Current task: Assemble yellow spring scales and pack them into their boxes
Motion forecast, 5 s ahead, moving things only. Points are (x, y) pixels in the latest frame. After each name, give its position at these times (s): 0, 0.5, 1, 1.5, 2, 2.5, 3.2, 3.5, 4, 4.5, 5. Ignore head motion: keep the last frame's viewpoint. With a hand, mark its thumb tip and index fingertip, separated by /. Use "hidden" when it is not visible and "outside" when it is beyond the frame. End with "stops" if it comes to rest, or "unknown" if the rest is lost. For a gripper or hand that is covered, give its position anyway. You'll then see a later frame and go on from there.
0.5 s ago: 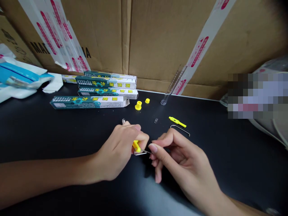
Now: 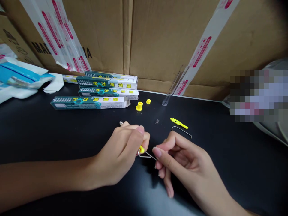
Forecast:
yellow plunger rod with metal spring: (140, 148) (144, 137) (146, 136) (118, 129) (141, 140) (141, 141) (147, 143) (147, 147) (128, 129) (151, 144) (135, 135)
metal wire hook: (148, 156) (162, 147) (164, 143) (164, 138) (167, 142) (165, 144) (159, 143) (157, 147) (160, 149) (164, 152) (165, 159)
left hand: (143, 124)/(137, 155) (149, 145)/(153, 143) (150, 138)/(152, 142) (152, 142)/(151, 152) (153, 145)/(151, 154) (154, 147)/(150, 155) (150, 147)/(153, 144) (146, 155)/(158, 140) (149, 153)/(160, 151) (147, 142)/(158, 148) (157, 169)/(172, 174)
right hand: (153, 149)/(163, 159) (165, 142)/(157, 137) (170, 139)/(156, 140) (171, 146)/(161, 136) (165, 143)/(163, 148) (164, 146)/(163, 149) (160, 153)/(156, 134) (158, 156)/(158, 137) (155, 160)/(154, 152) (158, 155)/(162, 146) (159, 149)/(156, 154)

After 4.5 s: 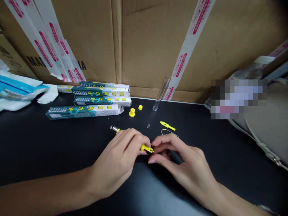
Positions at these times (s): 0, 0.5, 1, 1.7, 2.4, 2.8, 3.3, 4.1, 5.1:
yellow plunger rod with metal spring: (142, 147) (128, 140) (143, 130) (142, 135) (141, 135) (141, 140) stops
metal wire hook: (154, 152) (154, 158) (155, 165) (156, 171) (153, 167) (157, 175) hidden hidden (154, 178)
left hand: (139, 145)/(149, 149) (148, 167)/(158, 170) (144, 133)/(148, 132) (149, 139)/(148, 144) (147, 139)/(145, 141) (152, 146)/(139, 143) (151, 142)/(136, 140) (148, 137)/(136, 136) (145, 130)/(139, 133)
right hand: (149, 156)/(152, 148) (149, 150)/(148, 155) (144, 156)/(155, 157) (145, 152)/(146, 157) (139, 157)/(142, 155) (139, 162)/(147, 160) (138, 165)/(149, 156) (140, 161)/(139, 146) (143, 161)/(142, 145)

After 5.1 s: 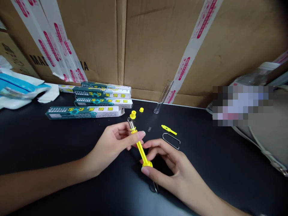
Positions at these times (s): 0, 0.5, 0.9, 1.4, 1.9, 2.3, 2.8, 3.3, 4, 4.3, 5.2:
yellow plunger rod with metal spring: (140, 145) (148, 146) (145, 143) (143, 142) (140, 135) (137, 131) (136, 133) (131, 130) (137, 137) (128, 137) (134, 146)
metal wire hook: (154, 186) (159, 184) (163, 182) (168, 180) (149, 160) (151, 157) (145, 159) (134, 153) (133, 164) hidden hidden
flat yellow slotted plastic stem: (169, 130) (169, 130) (169, 130) (169, 130) (169, 130) (169, 130) (169, 130) (169, 130) (169, 124) (165, 140) (162, 139)
left hand: (146, 134)/(140, 137) (149, 139)/(145, 138) (145, 133)/(144, 135) (151, 149)/(150, 142) (146, 132)/(145, 135) (144, 129)/(142, 131) (144, 129)/(140, 134) (139, 125)/(138, 129) (145, 142)/(143, 144) (142, 140)/(141, 136) (145, 148)/(150, 143)
right hand: (143, 166)/(142, 150) (148, 154)/(146, 154) (147, 153)/(141, 154) (144, 160)/(145, 157) (143, 165)/(136, 149) (146, 163)/(142, 142) (146, 164)/(140, 151) (167, 131)/(164, 128) (168, 126)/(167, 126) (160, 139)/(159, 138) (160, 144)/(156, 136)

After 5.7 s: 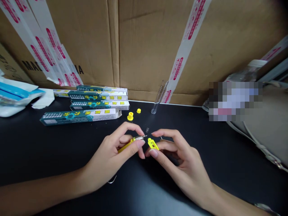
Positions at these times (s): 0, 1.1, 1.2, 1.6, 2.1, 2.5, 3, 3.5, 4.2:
yellow plunger rod with metal spring: (128, 145) (143, 151) (140, 150) (131, 145) (132, 144) (132, 149) (130, 154) (126, 148) (125, 146)
metal wire hook: (112, 180) (113, 184) (113, 184) (112, 185) (113, 187) (113, 189) (114, 188) (110, 169) (105, 147)
flat yellow slotted plastic stem: (153, 145) (153, 144) (152, 146) (152, 144) (152, 143) (153, 144) (167, 154) (164, 153) (159, 156)
left hand: (144, 139)/(143, 138) (146, 148)/(142, 144) (148, 150)/(145, 137) (147, 142)/(142, 135) (146, 143)/(143, 141) (149, 146)/(145, 144) (149, 151)/(146, 148) (142, 152)/(145, 158) (140, 154)/(141, 162)
right hand: (151, 150)/(152, 137) (153, 149)/(147, 139) (152, 151)/(146, 141) (151, 149)/(148, 142) (152, 149)/(148, 143) (152, 148)/(148, 147) (151, 147)/(150, 153) (150, 149)/(148, 154) (151, 157)/(145, 155)

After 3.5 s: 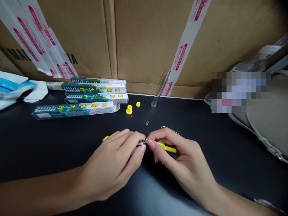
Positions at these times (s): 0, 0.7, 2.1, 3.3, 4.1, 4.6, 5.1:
yellow plunger rod with metal spring: (124, 142) (122, 140) (123, 148) (126, 147) (128, 145) (122, 146) (138, 152)
metal wire hook: (106, 164) (101, 141) hidden hidden (107, 135) (104, 137) (103, 135)
flat yellow slotted plastic stem: (165, 147) (160, 151) (158, 143) (161, 147) (162, 147) (160, 148) (164, 151)
left hand: (140, 146)/(144, 152) (138, 148)/(139, 156) (145, 146)/(142, 145) (145, 151)/(148, 147) (146, 149)/(146, 137) (145, 158)/(145, 154) (140, 155)/(142, 165)
right hand: (149, 143)/(147, 147) (150, 151)/(144, 149) (153, 145)/(147, 134) (148, 150)/(143, 152) (151, 149)/(144, 145) (152, 150)/(145, 148) (154, 154)/(146, 144)

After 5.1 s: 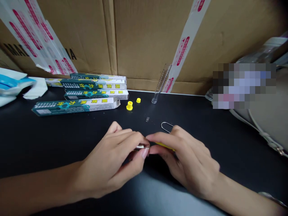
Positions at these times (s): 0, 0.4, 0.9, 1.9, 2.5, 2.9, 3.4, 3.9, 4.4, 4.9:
yellow plunger rod with metal spring: (139, 146) (134, 144) (104, 132) (107, 125) (108, 125) (109, 124) (107, 124) (105, 123) (105, 122) (103, 118)
metal wire hook: (104, 130) (103, 127) (102, 125) (110, 118) (112, 119) (112, 118) (110, 117) (109, 114) (108, 114) (106, 112)
flat yellow slotted plastic stem: (165, 145) (163, 138) (161, 140) (157, 153) (158, 151) (160, 144) (155, 149) (159, 149) (157, 153) (156, 152)
left hand: (140, 149)/(142, 159) (136, 140)/(143, 145) (134, 138)/(138, 149) (138, 147)/(137, 158) (137, 143)/(136, 156) (135, 147)/(132, 159) (135, 146)/(132, 159) (133, 148)/(132, 160) (133, 150)/(132, 161) (131, 134)/(129, 146)
right hand: (154, 148)/(146, 138) (156, 139)/(148, 133) (154, 142)/(145, 136) (151, 154)/(147, 155) (149, 153)/(145, 147) (158, 148)/(149, 145) (151, 154)/(150, 151) (153, 154)/(152, 153) (152, 155)/(152, 156) (147, 173)/(141, 175)

